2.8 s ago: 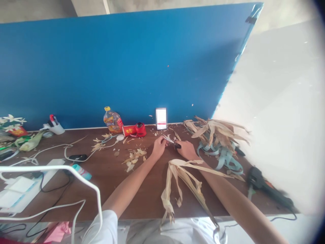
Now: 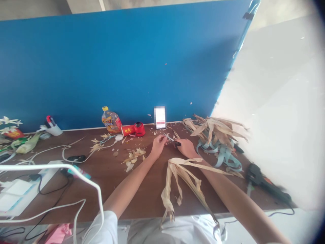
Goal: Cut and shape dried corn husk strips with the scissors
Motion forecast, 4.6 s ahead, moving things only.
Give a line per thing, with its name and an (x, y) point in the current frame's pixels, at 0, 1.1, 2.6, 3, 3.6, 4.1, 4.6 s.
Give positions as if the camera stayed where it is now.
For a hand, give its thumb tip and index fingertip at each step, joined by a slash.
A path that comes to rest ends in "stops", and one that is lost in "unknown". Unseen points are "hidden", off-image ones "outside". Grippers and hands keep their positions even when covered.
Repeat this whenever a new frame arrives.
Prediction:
small corn husk piece: (166, 137) (166, 137) (167, 138) (172, 141) (172, 141) (167, 138) (165, 138)
left hand: (167, 138)/(167, 139) (167, 140)/(168, 139) (169, 140)/(169, 140) (172, 144)/(173, 146) (172, 143)/(174, 144) (167, 139)/(168, 142) (167, 139)/(168, 140)
right hand: (178, 145)/(175, 145) (179, 146)/(174, 141) (177, 144)/(175, 140) (176, 141)/(174, 135) (176, 142)/(175, 136) (175, 146)/(172, 142) (176, 147)/(172, 142)

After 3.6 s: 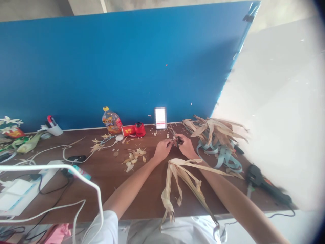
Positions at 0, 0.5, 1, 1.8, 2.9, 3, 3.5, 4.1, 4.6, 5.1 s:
small corn husk piece: (172, 141) (167, 138) stops
left hand: (172, 143)/(174, 145) (167, 139)/(168, 142) (167, 140)/(168, 141) (167, 138)/(167, 139) (166, 138)/(167, 136) (166, 138)/(166, 136) (166, 140)/(167, 139) (167, 139)/(166, 139) (165, 137)/(164, 138) (167, 139)/(168, 139)
right hand: (176, 143)/(175, 136) (175, 146)/(172, 142) (175, 147)/(172, 143) (176, 146)/(174, 145) stops

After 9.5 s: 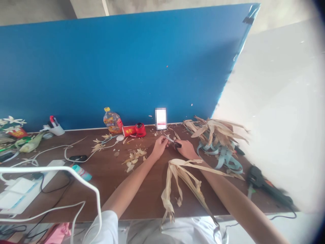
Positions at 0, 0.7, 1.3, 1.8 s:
black-handled scissors: (174, 142) (173, 142) (174, 142) (179, 138)
right hand: (176, 146)/(175, 146) (176, 146)/(174, 146) (176, 145)/(175, 146) (180, 142)/(179, 138)

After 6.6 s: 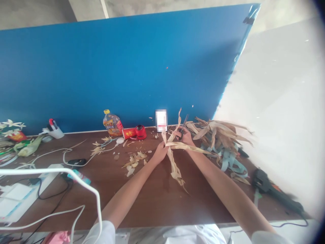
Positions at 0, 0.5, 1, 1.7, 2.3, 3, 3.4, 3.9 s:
black-handled scissors: (183, 126) (181, 130) (179, 133) (178, 136) (181, 131) (182, 131) (181, 132) (177, 132)
long-leaved dried corn husk: (172, 144) (171, 146) (169, 145) (168, 145) (165, 144) (167, 146) stops
left hand: (171, 143)/(172, 143) (171, 146)/(171, 144) (170, 144)/(170, 140) (169, 144)/(169, 142) (166, 143)/(165, 140) (168, 145)/(167, 141) stops
right hand: (174, 132)/(176, 128) (174, 135)/(176, 131) (173, 137)/(173, 131) (171, 140)/(171, 134) (174, 137)/(174, 131) (174, 135)/(176, 130) (174, 137)/(174, 132) (172, 139)/(172, 134)

